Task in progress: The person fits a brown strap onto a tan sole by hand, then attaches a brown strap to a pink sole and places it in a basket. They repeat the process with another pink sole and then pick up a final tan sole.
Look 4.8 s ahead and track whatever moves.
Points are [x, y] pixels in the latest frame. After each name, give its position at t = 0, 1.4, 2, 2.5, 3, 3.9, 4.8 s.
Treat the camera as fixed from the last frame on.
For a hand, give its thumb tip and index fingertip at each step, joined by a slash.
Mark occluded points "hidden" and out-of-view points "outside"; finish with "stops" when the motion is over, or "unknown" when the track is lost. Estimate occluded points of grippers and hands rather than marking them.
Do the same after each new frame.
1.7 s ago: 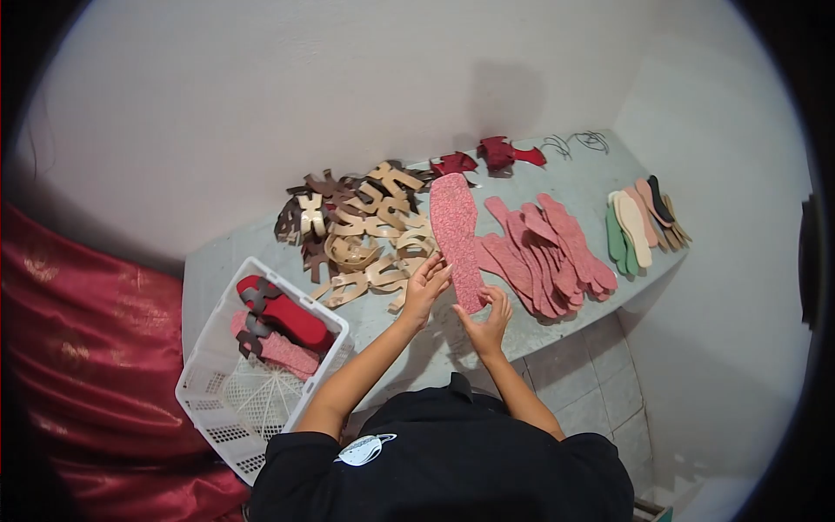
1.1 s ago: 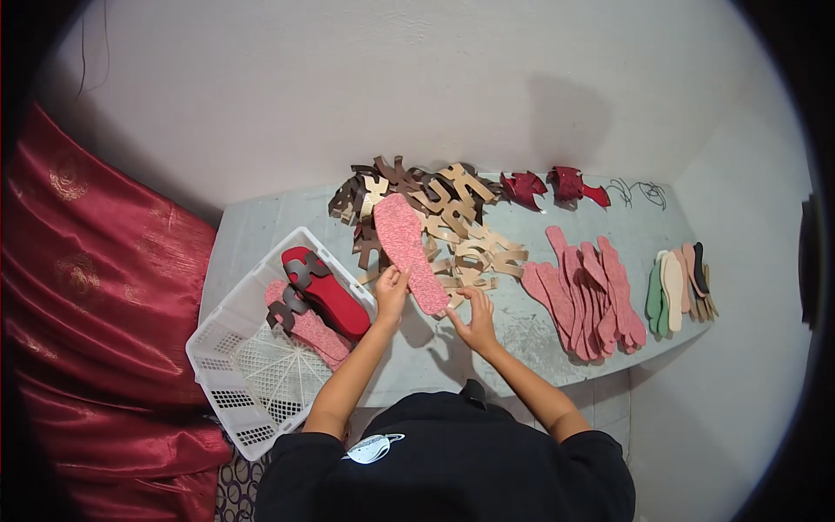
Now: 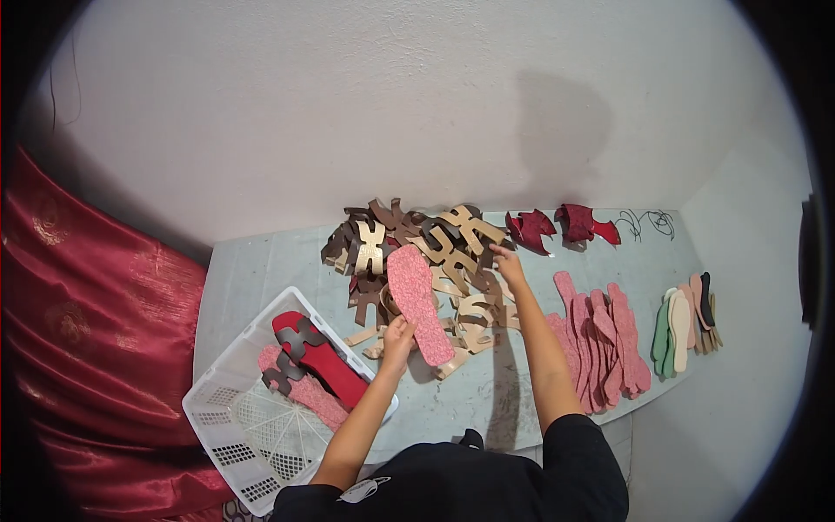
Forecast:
pink speckled sole with tan underside: [419, 304] [423, 339] [423, 340] [435, 345] [451, 377] [429, 415] [424, 422]
dark brown H-shaped strap: hidden [464, 332] [457, 333] [513, 323] [452, 348] [428, 383] [423, 393]
left hand: [414, 320]/[417, 314] [416, 349]/[420, 343] [416, 350]/[421, 343] [429, 356]/[432, 343] [442, 385]/[442, 362] [418, 430]/[421, 402] [415, 419]/[419, 406]
right hand: [495, 260]/[489, 247] [478, 348]/[474, 335] [468, 351]/[467, 338] [526, 321]/[527, 319] [447, 359]/[450, 351] [463, 417]/[471, 396] [469, 424]/[464, 413]

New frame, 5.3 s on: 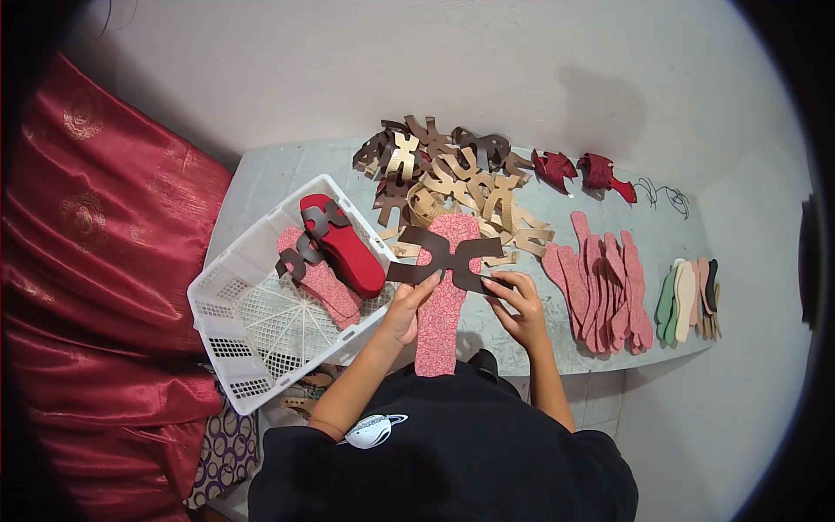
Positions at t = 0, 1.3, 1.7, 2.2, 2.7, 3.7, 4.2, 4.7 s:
pink speckled sole with tan underside: [444, 294] [451, 312] [441, 325] stops
dark brown H-shaped strap: [447, 260] [468, 310] [460, 325] stops
left hand: [438, 279]/[443, 267] [462, 324]/[472, 306] [447, 356]/[459, 326] [449, 355]/[459, 329] [453, 346]/[460, 327] [456, 346]/[462, 330] stops
right hand: [491, 302]/[487, 282] [512, 336]/[519, 313] [501, 360]/[499, 343] [487, 363]/[477, 348] [483, 360]/[476, 350] [484, 359]/[476, 349] [482, 358]/[477, 348] [483, 342]/[481, 337]

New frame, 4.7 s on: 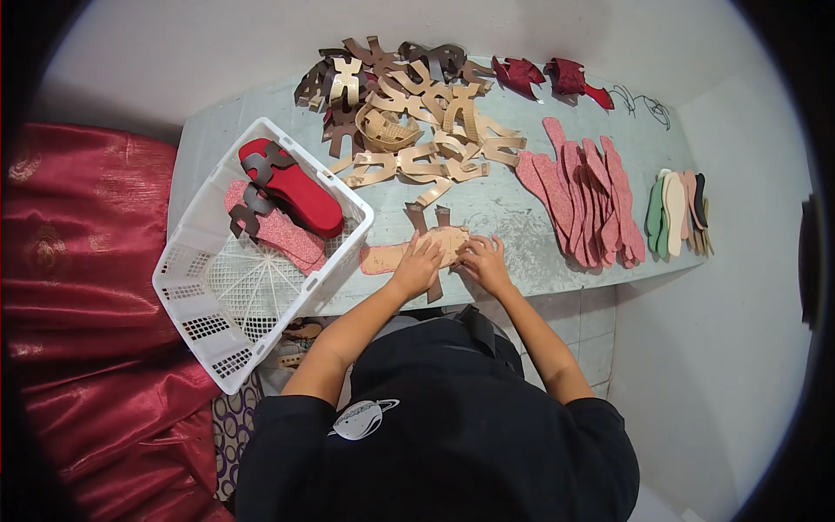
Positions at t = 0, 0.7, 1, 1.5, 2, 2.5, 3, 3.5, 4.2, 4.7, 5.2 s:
right hand: [462, 267]/[460, 261] [452, 250]/[453, 244] [450, 251]/[457, 240] [452, 251]/[476, 235] [451, 245]/[481, 231] [452, 245]/[484, 229] [451, 256]/[485, 232] [452, 257]/[498, 222] [453, 255]/[506, 224] unknown

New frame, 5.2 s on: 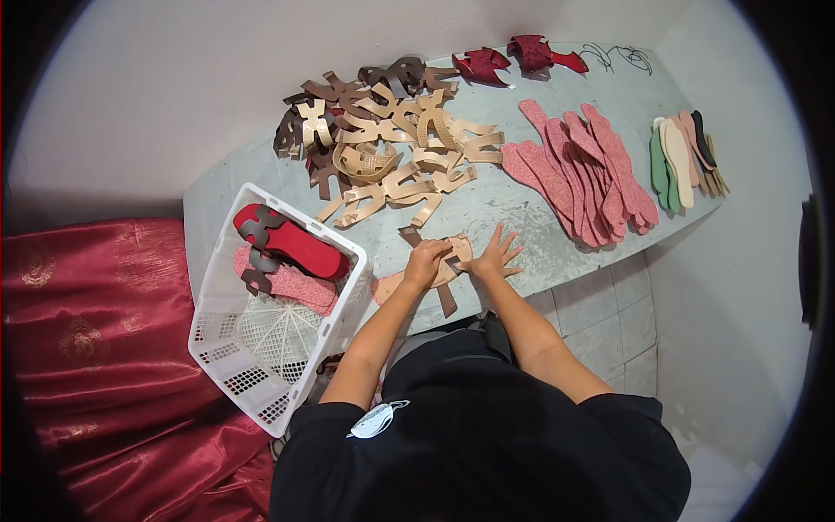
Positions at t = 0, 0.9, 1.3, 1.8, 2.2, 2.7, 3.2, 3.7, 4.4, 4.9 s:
left hand: [444, 251]/[449, 245] [443, 262]/[451, 249] [443, 271]/[450, 253] [453, 275]/[449, 254] [451, 276]/[449, 256] unknown

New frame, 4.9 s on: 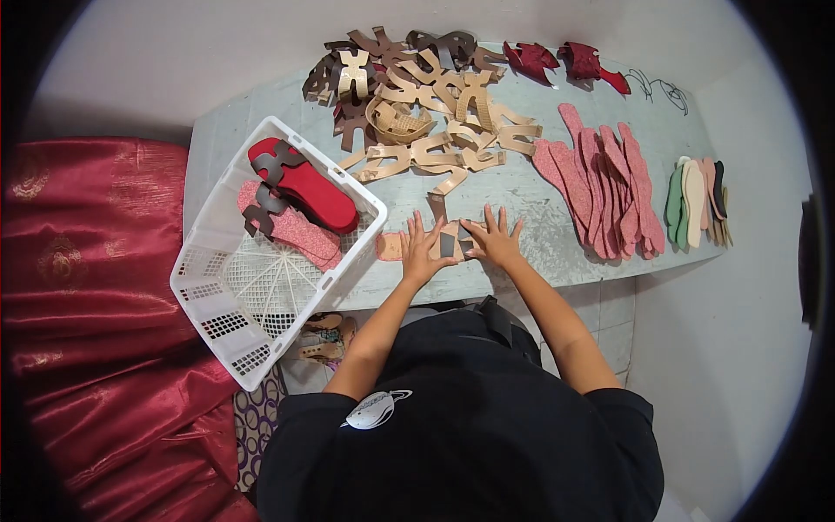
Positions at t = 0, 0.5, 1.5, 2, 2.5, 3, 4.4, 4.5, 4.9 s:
left hand: [456, 264]/[442, 219] [454, 255]/[429, 210] [452, 251]/[432, 217] [457, 254]/[441, 210] [452, 252]/[454, 226] [445, 254]/[451, 237] [454, 268]/[452, 244] [455, 268]/[452, 242] [454, 269]/[458, 240]

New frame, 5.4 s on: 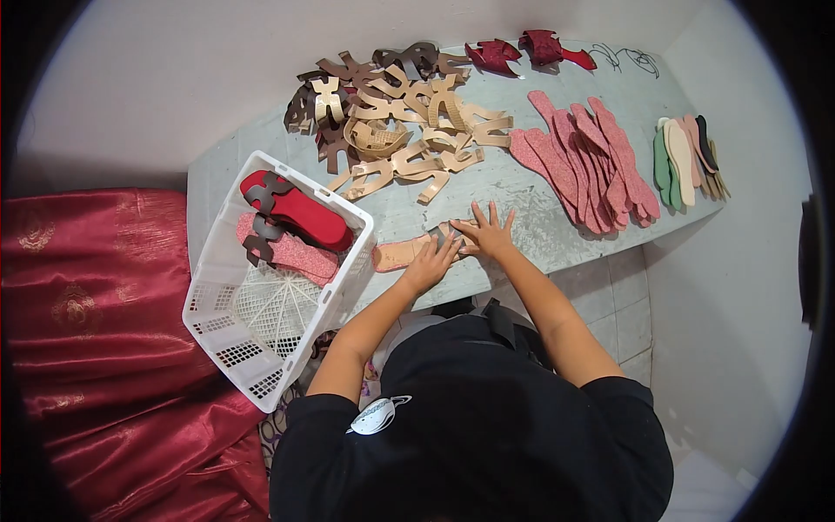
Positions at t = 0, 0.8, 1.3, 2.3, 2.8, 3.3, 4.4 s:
pink speckled sole with tan underside: [425, 249] [424, 242] [435, 258] [391, 272] [368, 280] [349, 282] [328, 296]
dark brown H-shaped strap: [449, 240] [447, 236] [452, 237] [387, 249] [359, 257] [336, 262] [316, 284]
left hand: [451, 263]/[458, 241] [449, 250]/[457, 232] [438, 246]/[445, 234] [376, 258]/[379, 239] [364, 269]/[354, 252] [348, 266]/[331, 253] [299, 284]/[309, 279]

